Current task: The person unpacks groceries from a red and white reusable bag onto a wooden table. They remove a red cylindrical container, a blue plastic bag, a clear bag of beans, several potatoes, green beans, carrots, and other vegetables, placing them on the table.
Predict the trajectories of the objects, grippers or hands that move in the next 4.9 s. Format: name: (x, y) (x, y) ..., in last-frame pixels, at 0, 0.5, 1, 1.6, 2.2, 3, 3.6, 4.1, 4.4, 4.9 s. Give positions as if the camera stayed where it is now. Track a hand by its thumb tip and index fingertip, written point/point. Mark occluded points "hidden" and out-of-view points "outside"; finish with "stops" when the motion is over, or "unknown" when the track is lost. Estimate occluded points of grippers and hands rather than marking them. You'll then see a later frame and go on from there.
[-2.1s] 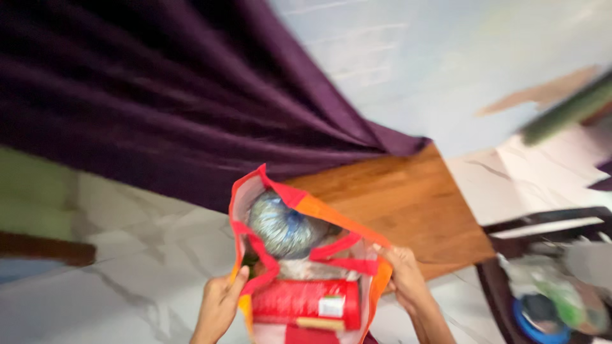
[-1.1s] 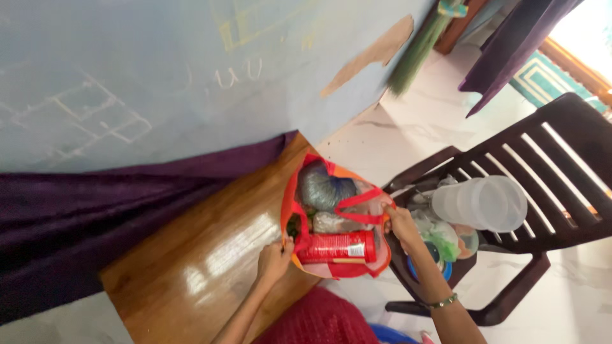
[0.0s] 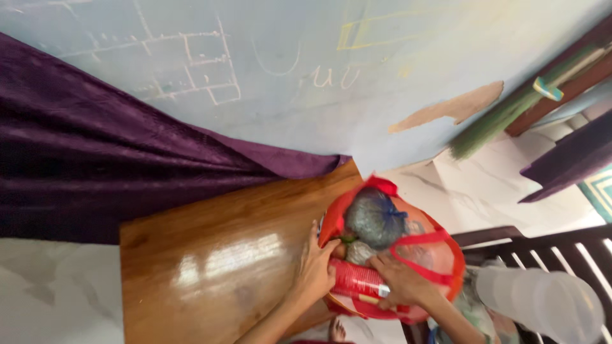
red and orange reusable shopping bag: (390, 250) (422, 262) (420, 294) (384, 290) (378, 275) (380, 266) (380, 266) (380, 266) (380, 266) (380, 294)
red cylindrical container: (361, 283) (385, 299) (401, 334) (386, 332) (369, 334) outside (174, 295) stops
blue plastic bag of grains: (375, 218) (375, 218) (375, 218) (375, 218) (375, 218) (375, 218) (375, 218) (375, 218) (375, 218) (377, 235)
left hand: (329, 266)/(337, 236) (333, 300)/(335, 263) (344, 336)/(345, 312) (328, 294)/(329, 270) (315, 279)/(317, 262) outside (194, 294)/(162, 297) (198, 290)/(163, 316) (280, 337)/(273, 334) (369, 343)/(346, 313)
right hand: (385, 306)/(370, 265) (401, 317)/(383, 286) outside/(401, 331) outside outside/(412, 331) outside outside outside outside (397, 251)/(404, 239)

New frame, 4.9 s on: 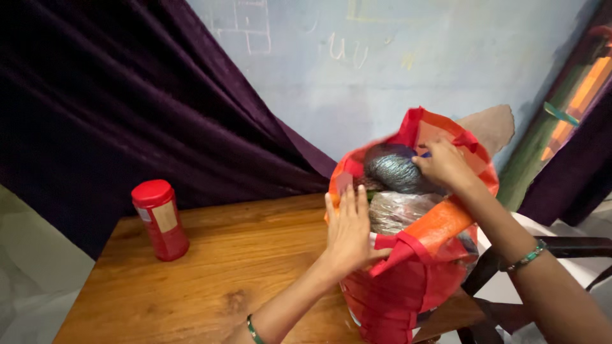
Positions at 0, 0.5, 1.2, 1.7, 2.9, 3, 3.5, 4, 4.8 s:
red and orange reusable shopping bag: (406, 234) (409, 240) (361, 236) (361, 236) (399, 239) (388, 253) (401, 245) (392, 244) (394, 239)
blue plastic bag of grains: (394, 169) (401, 163) (279, 177) (118, 285) (121, 295) stops
clear plastic bag of brownish goods: (402, 210) (402, 210) (402, 210) (402, 210) (402, 210) (402, 210) (406, 214) (384, 203) (404, 183)
left hand: (393, 254)/(358, 185) (397, 239)/(354, 177) (296, 224)/(215, 191) (144, 310)/(66, 302) (384, 239)/(356, 173) (380, 261)/(338, 191) (394, 229)/(383, 197) (428, 222)/(436, 214) (402, 154)/(398, 145)
right hand: (417, 159)/(423, 148) (425, 120)/(426, 120) (272, 105)/(274, 113) (119, 248)/(128, 247) (432, 257)/(425, 186) (426, 285)/(441, 215) (440, 227)/(465, 179) (454, 273)/(465, 201) (470, 178)/(474, 166)

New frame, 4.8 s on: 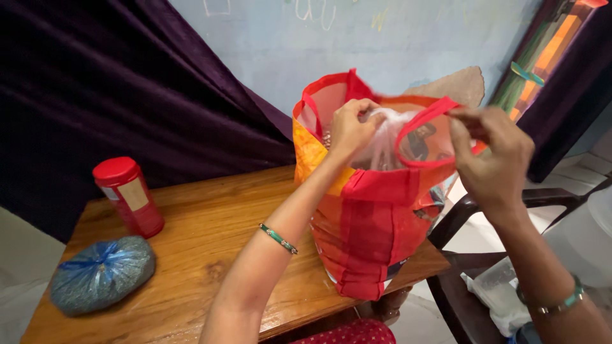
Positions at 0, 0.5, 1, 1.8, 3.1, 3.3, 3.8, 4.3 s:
red and orange reusable shopping bag: (378, 196) (381, 197) (316, 202) stops
blue plastic bag of grains: (103, 274) (103, 274) (103, 274) (103, 274) (129, 260) (141, 253) (124, 241) (124, 239)
clear plastic bag of brownish goods: (385, 145) (384, 131) (242, 127) (92, 334) (120, 306) (125, 293) (125, 305) (101, 306)
left hand: (382, 114)/(378, 106) (372, 153)/(332, 106) (283, 175)/(190, 137) (107, 333)/outside (116, 294)/(37, 300) (121, 283)/(44, 279) (114, 284)/(88, 278) (158, 211)/(134, 197)
right hand: (447, 127)/(450, 116) (393, 65)/(391, 58) (231, 38)/(228, 40) (100, 284)/(95, 254) (116, 253)/(116, 224) (129, 283)/(116, 251) (130, 264)/(117, 236) (179, 232)/(172, 207)

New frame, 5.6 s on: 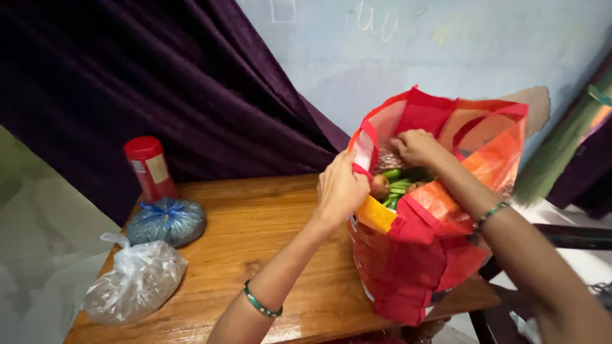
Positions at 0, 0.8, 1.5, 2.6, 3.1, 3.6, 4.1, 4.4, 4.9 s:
red and orange reusable shopping bag: (430, 210) (434, 204) (405, 224) (405, 224) (405, 224) (435, 220) (425, 225) (424, 230) (429, 233)
clear bag of pink beans: (388, 159) (406, 147) (361, 121) (135, 285) (131, 279) stops
red apple: (414, 188) (414, 188) (414, 188) (414, 188) (414, 188) (414, 188) (414, 188) (415, 197) (435, 192)
left hand: (358, 172)/(353, 149) (357, 169)/(349, 147) (311, 202)/(290, 180) (77, 301)/(88, 290) (192, 204)/(179, 187) (386, 179)/(374, 156) (377, 252)/(375, 179) (376, 248)/(347, 207) (378, 276)/(356, 214)
right hand: (393, 144)/(397, 144) (408, 120)/(410, 111) (353, 60)/(360, 55) (117, 276)/(114, 262) (208, 175)/(211, 168) (438, 260)/(436, 195) (432, 217)/(441, 197) (413, 214)/(423, 185) (436, 204)/(445, 180)

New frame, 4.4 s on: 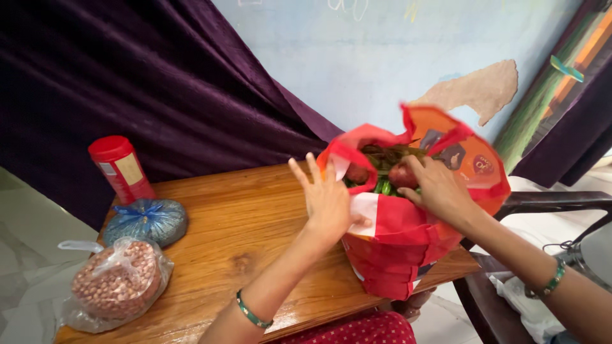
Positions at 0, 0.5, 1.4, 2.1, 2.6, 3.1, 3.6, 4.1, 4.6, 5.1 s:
red and orange reusable shopping bag: (411, 205) (416, 209) (411, 206) (407, 210) (393, 208) (393, 208) (393, 208) (393, 208) (393, 208) (399, 215)
red apple: (403, 175) (423, 169) (434, 181) (439, 190) (442, 196) (450, 195) (236, 235) (196, 245) (207, 237) (207, 237)
yellowish apple: (358, 173) (358, 173) (358, 173) (374, 205) (415, 175) (432, 153) (216, 236) (172, 243) stops
red-orange apple: hidden hidden hidden hidden hidden (338, 162) (186, 267) (168, 269) (173, 279) (173, 279)
left hand: (366, 226)/(337, 189) (369, 252)/(346, 195) (360, 232)/(357, 222) (353, 186)/(340, 190) (366, 171)/(371, 161) (336, 167)/(333, 153) (197, 268)/(169, 255) (170, 282)/(151, 260) (311, 212)/(312, 199) (382, 218)/(346, 164)
right hand: (400, 192)/(409, 163) (422, 180)/(430, 157) (438, 174)/(427, 169) (379, 216)/(371, 191) (411, 192)/(417, 161) (456, 162)/(423, 148) (206, 252)/(215, 221) (177, 256)/(179, 224) (336, 212)/(338, 203) (404, 202)/(408, 147)

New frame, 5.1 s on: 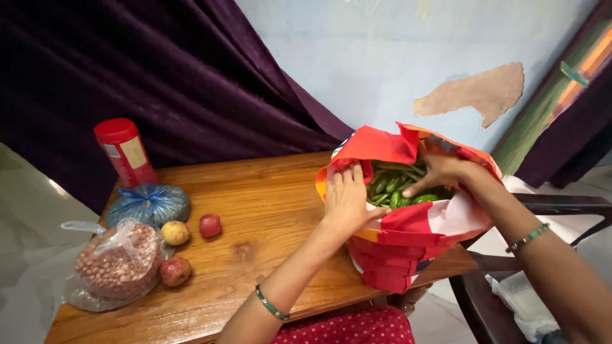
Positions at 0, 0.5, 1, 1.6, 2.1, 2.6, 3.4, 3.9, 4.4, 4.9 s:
red and orange reusable shopping bag: (406, 210) (410, 207) (413, 201) (416, 200) (400, 198) (400, 198) (411, 190) (412, 196) (404, 194) (408, 197)
bunch of green beans: (397, 177) (394, 179) (391, 177) (380, 133) (260, 177) (266, 225) stops
left hand: (389, 212)/(355, 158) (392, 213)/(363, 150) (387, 207)/(367, 130) (312, 135)/(320, 136) (243, 216)/(264, 223) (229, 222)/(251, 222) (395, 162)/(395, 154) (382, 206)/(367, 198) (371, 215)/(355, 207) (372, 215)/(352, 175)
right hand: (409, 198)/(415, 144) (387, 214)/(389, 166) (387, 199)/(382, 155) (387, 151)/(373, 115) (267, 191)/(254, 165) (248, 194)/(232, 182) (407, 260)/(396, 228) (389, 195)/(400, 196) (371, 203)/(359, 162) (371, 209)/(363, 169)

